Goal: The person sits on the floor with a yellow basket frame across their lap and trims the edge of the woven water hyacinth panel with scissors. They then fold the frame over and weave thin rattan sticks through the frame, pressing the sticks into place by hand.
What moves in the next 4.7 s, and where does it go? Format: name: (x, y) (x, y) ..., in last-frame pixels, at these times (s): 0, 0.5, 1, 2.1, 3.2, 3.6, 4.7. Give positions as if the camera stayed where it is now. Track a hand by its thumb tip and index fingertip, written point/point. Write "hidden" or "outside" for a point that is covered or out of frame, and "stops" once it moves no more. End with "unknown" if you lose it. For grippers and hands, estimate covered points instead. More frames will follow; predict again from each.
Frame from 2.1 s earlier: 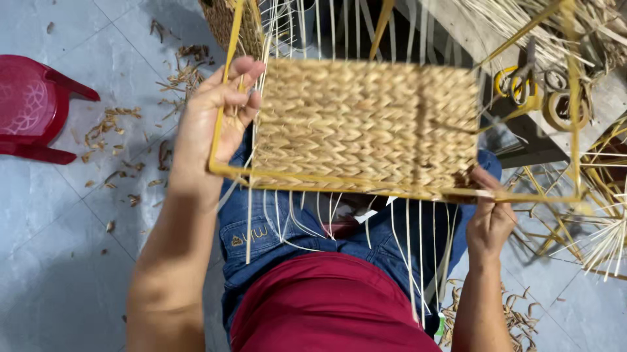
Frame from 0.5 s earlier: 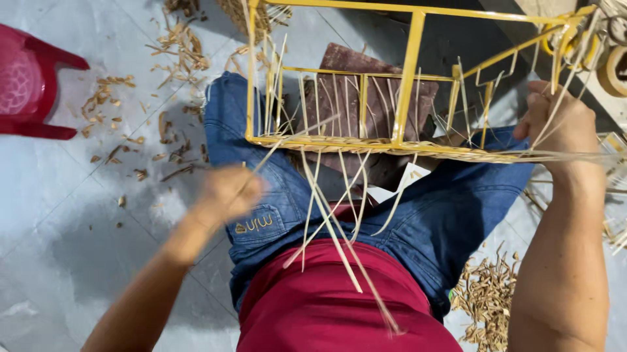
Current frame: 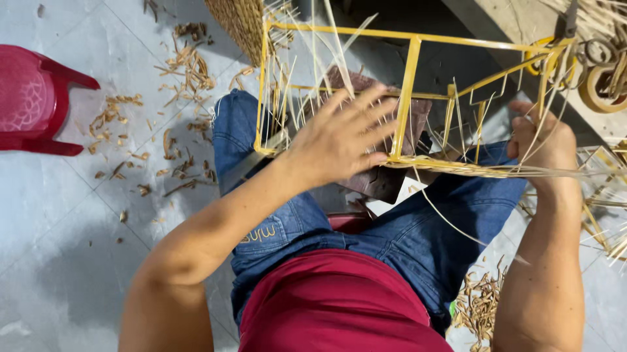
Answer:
yellow basket frame with woven panel and rattan sticks: (402, 108) (389, 111) (379, 98) (151, 52) outside outside (400, 122)
dark brown wooden stool: (377, 127) (377, 127) (377, 127) (339, 128) (376, 120) stops
left hand: (382, 159)/(400, 125) (366, 268)/(375, 256) (379, 144)/(383, 128) outside (207, 68)/(194, 42) (366, 16)/(373, 5) (299, 178)/(303, 172)
right hand: (520, 121)/(511, 111) (511, 117)/(515, 104) (551, 153)/(564, 138) (364, 123)/(371, 115) (408, 150)/(391, 129) (575, 133)/(572, 105) (516, 165)/(510, 155)

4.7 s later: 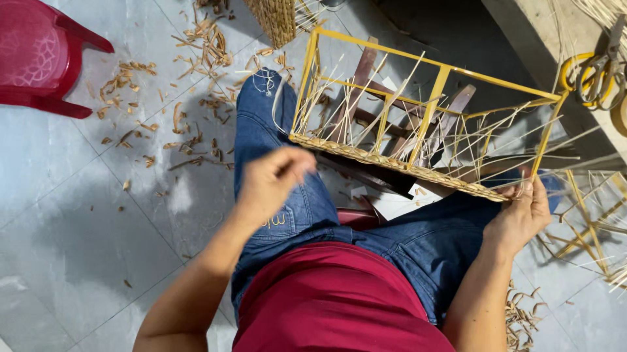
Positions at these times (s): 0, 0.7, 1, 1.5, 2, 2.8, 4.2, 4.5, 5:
yellow basket frame with woven panel and rattan sticks: (416, 122) (429, 126) stops
left hand: (310, 168)/(314, 163) (321, 110)/(321, 113) (322, 112)/(320, 115) (307, 148)/(310, 132) (309, 155)/(308, 148) (316, 142)/(315, 124) (334, 137)/(328, 134) (351, 144)/(342, 136) (360, 144)/(349, 141)
right hand: (529, 180)/(525, 169) (374, 192)/(366, 173) (342, 155)/(340, 135) (315, 151)/(320, 144) (317, 154)/(318, 153) (326, 121)/(340, 89) (364, 122)/(375, 125) (369, 90)/(367, 98) (374, 62)/(368, 75)

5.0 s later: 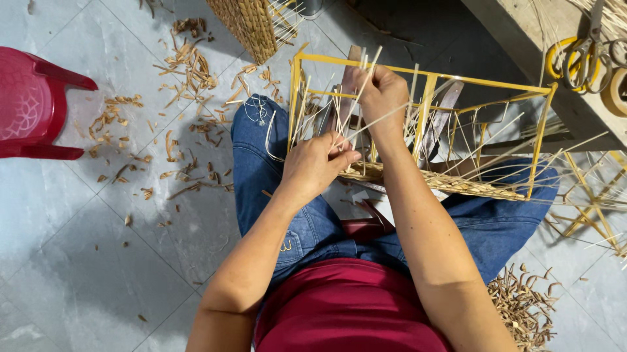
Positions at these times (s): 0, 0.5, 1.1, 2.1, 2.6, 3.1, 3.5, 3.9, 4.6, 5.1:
yellow basket frame with woven panel and rattan sticks: (421, 129) (420, 129) (419, 128) (422, 130) (416, 130) (416, 128) (415, 130) (413, 129) (410, 127) (399, 127)
left hand: (355, 153)/(344, 150) (348, 145)/(344, 151) (343, 169)/(341, 155) (353, 161)/(346, 157) (346, 149)/(340, 145) (362, 161)/(354, 155) (360, 163)/(353, 154) (355, 145)/(355, 144) (349, 139)/(336, 120) (396, 192)/(400, 182)
right hand: (358, 70)/(354, 82) (352, 117)/(351, 129) (360, 131)/(364, 134) (364, 112)/(366, 120) (381, 124)/(385, 132) (371, 99)/(365, 112) (388, 103)/(378, 108) (378, 166)/(381, 168) (375, 109)/(372, 118) (431, 188)/(428, 177)

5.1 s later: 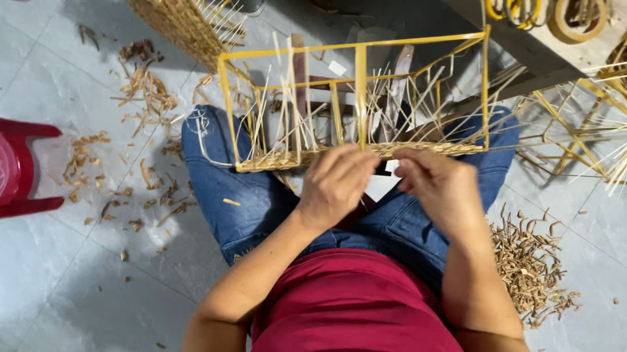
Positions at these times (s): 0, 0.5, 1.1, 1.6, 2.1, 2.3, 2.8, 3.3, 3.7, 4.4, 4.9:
left hand: (370, 170)/(371, 160) (362, 160)/(359, 149) (365, 170)/(369, 156) (370, 162)/(358, 152) (365, 150)/(358, 121) (365, 156)/(362, 116) (372, 139)/(360, 137) (377, 148)/(374, 142) (380, 153)/(380, 146) (381, 129)/(377, 132) (380, 133)/(375, 122)
right hand: (402, 159)/(398, 148) (368, 110)/(366, 103) (380, 151)/(371, 148) (389, 127)/(381, 115) (365, 81)/(370, 61) (384, 87)/(389, 61) (386, 107)/(386, 109) (387, 85)/(380, 91) (409, 107)/(400, 105) (414, 132)/(416, 129) (392, 82)/(393, 83)

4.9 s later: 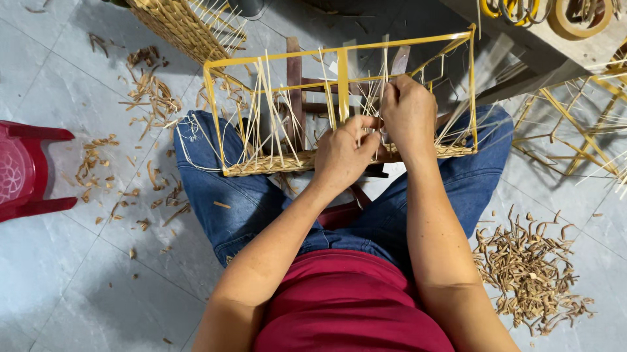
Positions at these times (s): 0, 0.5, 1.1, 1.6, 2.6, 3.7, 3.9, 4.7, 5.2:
yellow basket frame with woven panel and rattan sticks: (344, 106) (346, 107) (347, 107) (343, 107) (334, 107) stops
left hand: (377, 135)/(373, 124) (388, 160)/(391, 147) (392, 153)/(383, 148) (383, 143)/(376, 139) (387, 152)/(383, 137) (398, 116)/(395, 123) (393, 110)/(392, 115) (401, 148)/(392, 139) (409, 160)/(419, 145)
right hand: (389, 83)/(390, 83) (425, 111)/(416, 104) (408, 82)/(415, 56) (405, 90)/(422, 57) (407, 97)/(404, 89) (433, 150)/(435, 137) (425, 131)/(441, 122) (412, 91)/(410, 87) (458, 120)/(451, 111)

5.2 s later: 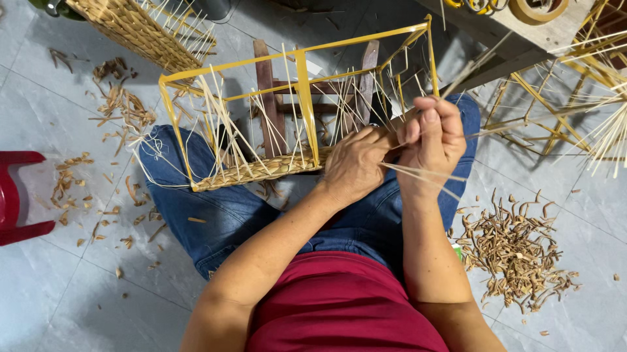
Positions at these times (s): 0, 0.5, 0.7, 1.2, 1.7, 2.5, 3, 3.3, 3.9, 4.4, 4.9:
yellow basket frame with woven panel and rattan sticks: (306, 110) (305, 109) (305, 111) (304, 111) (298, 110) (297, 110) (296, 110) (293, 107) (300, 69) outside (366, 62)
left hand: (388, 155)/(397, 140) (387, 145)/(386, 127) (389, 125)/(388, 129) (376, 107)/(374, 113) (403, 123)/(395, 125) (385, 103)/(390, 113) (389, 152)/(377, 119) (366, 160)/(364, 147) (243, 90)/(241, 65) (152, 37)/(166, 25) (280, 121)/(296, 114)
right hand: (431, 112)/(424, 103) (423, 118)/(421, 100) (450, 138)/(442, 130) (392, 84)/(391, 83) (416, 114)/(415, 98) (417, 78)/(416, 80) (508, 110)/(502, 96) (545, 143)/(538, 137) (392, 89)/(382, 78) outside (304, 147)/(303, 134)

